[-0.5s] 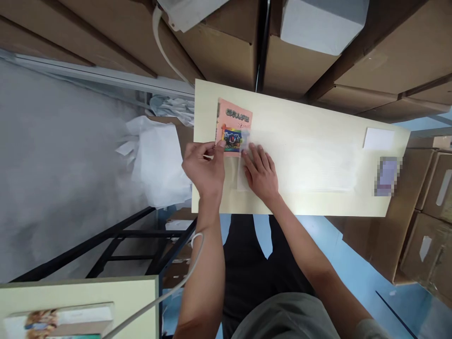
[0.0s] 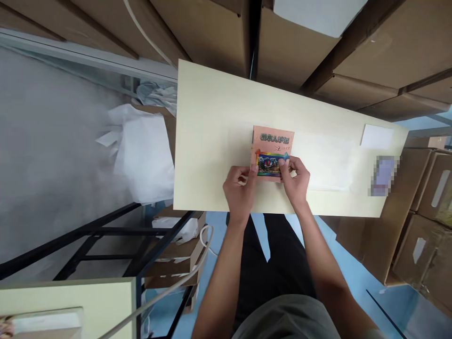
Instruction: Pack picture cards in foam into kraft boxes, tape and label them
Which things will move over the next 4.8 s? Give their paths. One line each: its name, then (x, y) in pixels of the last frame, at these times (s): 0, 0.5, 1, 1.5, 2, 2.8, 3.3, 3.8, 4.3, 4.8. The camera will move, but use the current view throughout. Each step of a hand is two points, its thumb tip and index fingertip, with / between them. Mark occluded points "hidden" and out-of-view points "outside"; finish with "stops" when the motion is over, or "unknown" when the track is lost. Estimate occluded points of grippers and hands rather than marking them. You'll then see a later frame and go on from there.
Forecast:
pink picture card booklet: (272, 153) (267, 156) (268, 153) (265, 153) (278, 154) (299, 154) (298, 157) (325, 153) (319, 157) (339, 156)
white foam sheet: (297, 156) (294, 156) (306, 159) (306, 159) (318, 158) (318, 157) (317, 158) (332, 153) (323, 158) (339, 154)
left hand: (252, 164)/(253, 174) (236, 162)/(230, 162) (265, 164)/(268, 159) (261, 163)/(250, 159) (281, 174)/(278, 161) (305, 178)/(312, 160) (292, 162)/(284, 155) (336, 163)/(327, 155) (313, 160)/(305, 153) (332, 162)/(331, 161)
right hand: (280, 159)/(278, 161) (278, 163)/(280, 148) (278, 163)/(278, 148) (270, 159)/(276, 152) (280, 158)/(281, 144) (318, 159)/(314, 150) (311, 163)/(306, 151) (336, 166)/(326, 156) (329, 168)/(326, 156) (331, 173)/(330, 162)

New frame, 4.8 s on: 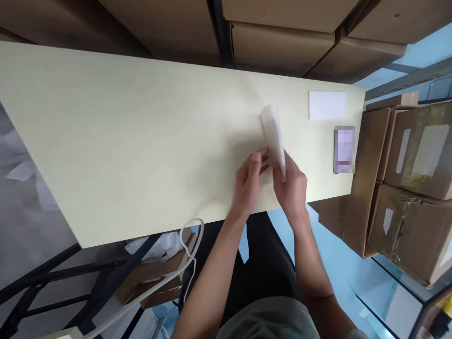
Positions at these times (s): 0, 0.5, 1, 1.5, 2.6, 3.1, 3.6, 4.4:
pink picture card booklet: (275, 141) (150, 153) (20, 107) (58, 116) (68, 126) stops
white foam sheet: (274, 138) (149, 149) (16, 103) (55, 112) (68, 126) stops
left hand: (258, 152)/(270, 149) (149, 159)/(142, 149) (41, 142)/(33, 124) (59, 142)/(69, 123) outside outside outside outside
right hand: (271, 165)/(271, 150) (177, 167)/(189, 145) (100, 153)/(103, 117) (112, 150)/(112, 124) outside outside outside outside

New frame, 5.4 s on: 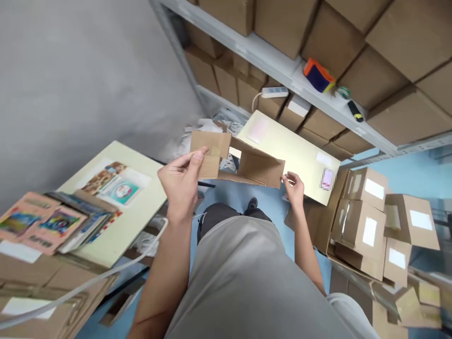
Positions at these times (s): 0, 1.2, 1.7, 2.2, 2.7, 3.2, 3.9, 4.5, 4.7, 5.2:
kraft cardboard box: (239, 162) (292, 129) (298, 125) (305, 127) (305, 129) (304, 130) (307, 134) (305, 137) stops
left hand: (202, 151)/(204, 152) (272, 129)/(271, 129) (271, 126)/(271, 127) (277, 135)/(278, 129) (278, 141)/(282, 139) (276, 146)/(277, 142) (289, 155)/(285, 142) (289, 148)/(283, 138) (286, 141)/(281, 137) (284, 136)/(282, 136)
right hand: (283, 175)/(285, 173) (310, 150)/(312, 153) (316, 138)/(313, 143) (318, 136)/(313, 141) (318, 135)/(313, 140) (323, 136)/(318, 140) (322, 142)/(319, 148) (312, 153)/(311, 156) (310, 152)/(310, 156) (315, 154)/(309, 155)

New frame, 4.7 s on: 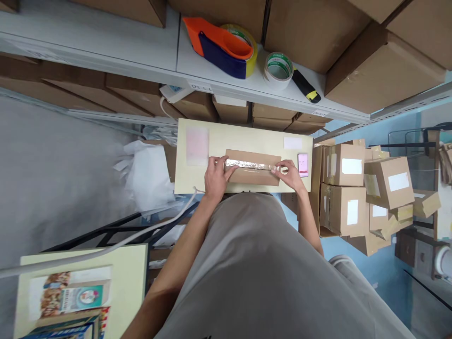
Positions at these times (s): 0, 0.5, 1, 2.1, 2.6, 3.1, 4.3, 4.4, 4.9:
kraft cardboard box: (253, 168) (254, 166) (254, 162) (247, 154) (245, 160) (249, 153) (246, 159) stops
orange and blue tape dispenser: (221, 48) (221, 48) (221, 48) (221, 48) (221, 48) (221, 48) (221, 48) (221, 48) (217, 38)
left hand: (236, 164)/(228, 156) (229, 160)/(230, 154) (229, 157)/(235, 154) (222, 148)/(232, 150) (221, 156)/(226, 156) (225, 145)/(224, 145) (223, 123)/(221, 107) (222, 112)/(223, 98) (205, 87)/(220, 93)
right hand: (271, 169)/(275, 167) (278, 164)/(274, 160) (280, 158)/(268, 160) (273, 147)/(260, 153) (267, 152)/(255, 160) (278, 142)/(269, 144) (258, 143)/(261, 146) (255, 138)/(259, 143) (220, 61)/(223, 45)

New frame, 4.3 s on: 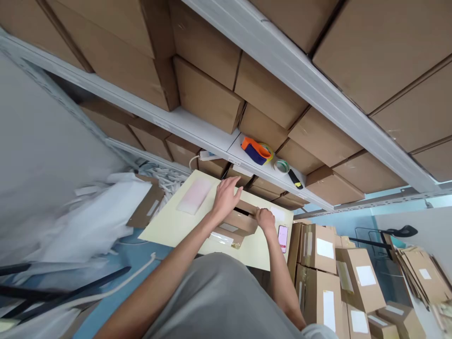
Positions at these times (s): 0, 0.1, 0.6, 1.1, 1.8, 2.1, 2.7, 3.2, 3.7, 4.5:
orange and blue tape dispenser: (256, 152) (256, 152) (254, 149) (247, 179) (239, 215) (233, 224) (239, 231) (261, 209) (252, 218) (249, 219)
left hand: (240, 188)/(242, 178) (244, 182)/(247, 175) (248, 171)/(252, 174) (234, 195)/(235, 190) (223, 209)/(224, 202) (221, 208)/(223, 210) (220, 210)/(218, 212) (221, 200)/(217, 204) (216, 206)/(213, 207) (218, 209)/(214, 208)
right hand: (254, 208)/(256, 211) (253, 203)/(255, 208) (252, 157)/(256, 152) (242, 185)/(243, 183) (229, 225)/(232, 220) (225, 236)/(231, 228) (231, 233)/(241, 238) (254, 211)/(264, 214) (246, 218)/(255, 222) (240, 219)/(250, 223)

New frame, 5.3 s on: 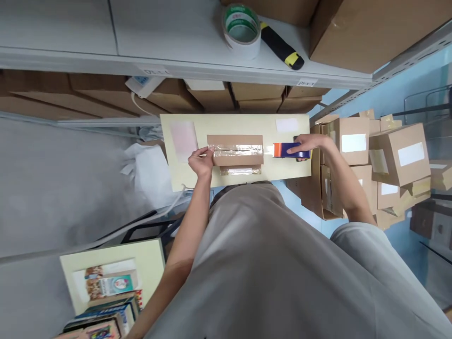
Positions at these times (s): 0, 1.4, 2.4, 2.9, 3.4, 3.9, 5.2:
kraft cardboard box: (236, 153) (240, 151) (231, 149) (223, 151) (220, 152) (213, 153) (221, 157)
orange and blue tape dispenser: (291, 151) (276, 150) stops
left hand: (211, 148)/(208, 148) (209, 149)/(207, 149) (202, 147)/(200, 144) unknown
right hand: (284, 158)/(294, 154) (275, 150)/(277, 149) (255, 140)/(258, 143) (257, 163)/(254, 164) (256, 139)/(253, 141) (263, 151)/(257, 154) (260, 161)/(267, 150)

